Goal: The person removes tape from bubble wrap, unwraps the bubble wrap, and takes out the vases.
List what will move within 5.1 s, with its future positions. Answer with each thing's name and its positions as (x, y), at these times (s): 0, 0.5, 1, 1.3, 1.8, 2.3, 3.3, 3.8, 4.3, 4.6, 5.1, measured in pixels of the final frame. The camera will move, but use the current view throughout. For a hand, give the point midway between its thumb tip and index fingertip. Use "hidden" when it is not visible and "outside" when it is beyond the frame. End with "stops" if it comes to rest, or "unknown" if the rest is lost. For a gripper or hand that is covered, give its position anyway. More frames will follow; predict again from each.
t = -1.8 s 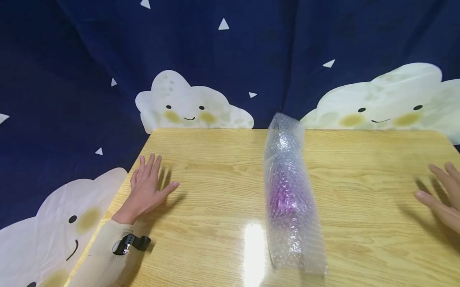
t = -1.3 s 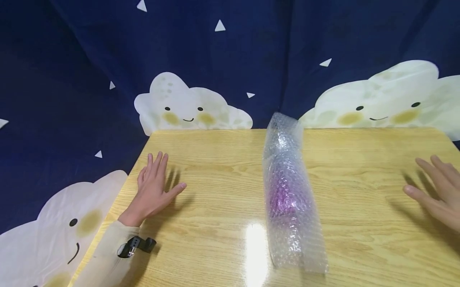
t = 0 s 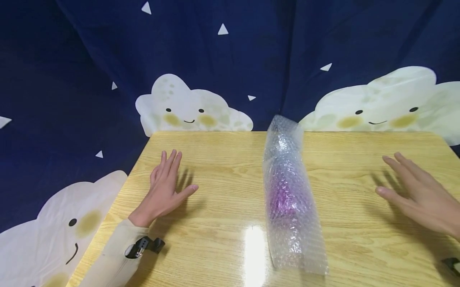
left hand: (191, 169) (199, 168) (203, 169) unknown
right hand: (384, 172) (373, 171) (364, 171) (363, 171) (357, 170) (352, 167) (341, 168) (331, 168) (320, 171) (315, 173) (310, 172)

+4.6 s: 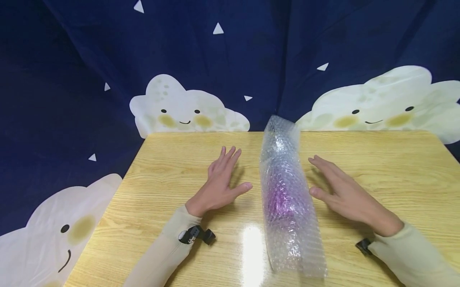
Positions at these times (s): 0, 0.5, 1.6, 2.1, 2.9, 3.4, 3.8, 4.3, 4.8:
left hand: (247, 166) (255, 167) (268, 164) (272, 163) (277, 162) (281, 161) (285, 162) stops

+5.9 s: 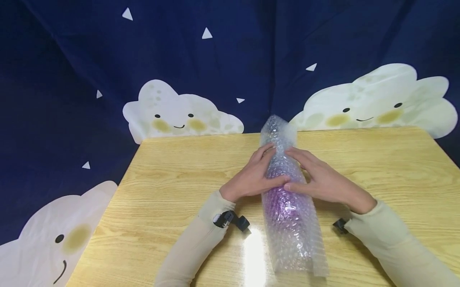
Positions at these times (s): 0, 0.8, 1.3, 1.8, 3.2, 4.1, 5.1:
right hand: (288, 168) (287, 168) (288, 167) (287, 165) (277, 160) (277, 161) (279, 156)

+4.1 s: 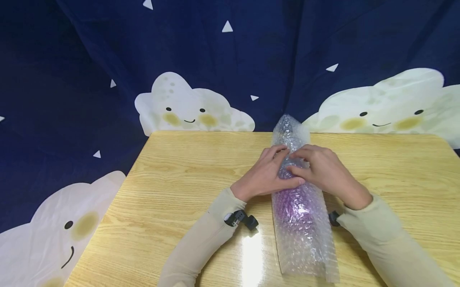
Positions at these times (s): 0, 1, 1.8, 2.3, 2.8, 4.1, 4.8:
right hand: (291, 162) (293, 157) (295, 155) (293, 158) (296, 156) (300, 155) (295, 155)

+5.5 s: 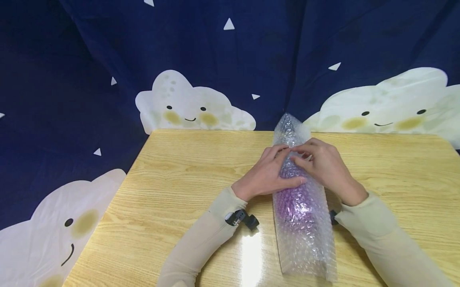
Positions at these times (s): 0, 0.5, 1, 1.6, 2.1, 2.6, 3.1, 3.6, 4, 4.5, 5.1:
right hand: (294, 154) (295, 153) (296, 152) (299, 150) (302, 148) (302, 148) (302, 148) (300, 150) stops

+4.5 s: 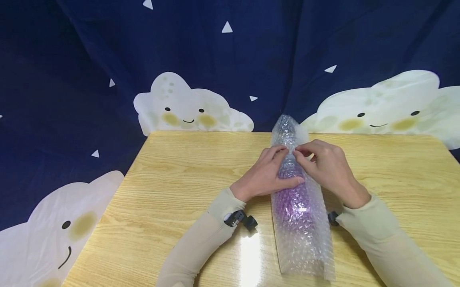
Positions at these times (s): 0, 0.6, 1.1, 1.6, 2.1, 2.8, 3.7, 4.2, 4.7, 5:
right hand: (298, 151) (298, 153) (298, 154) (298, 159) (301, 166) (304, 171) (309, 179) (309, 185) (310, 188) (308, 194)

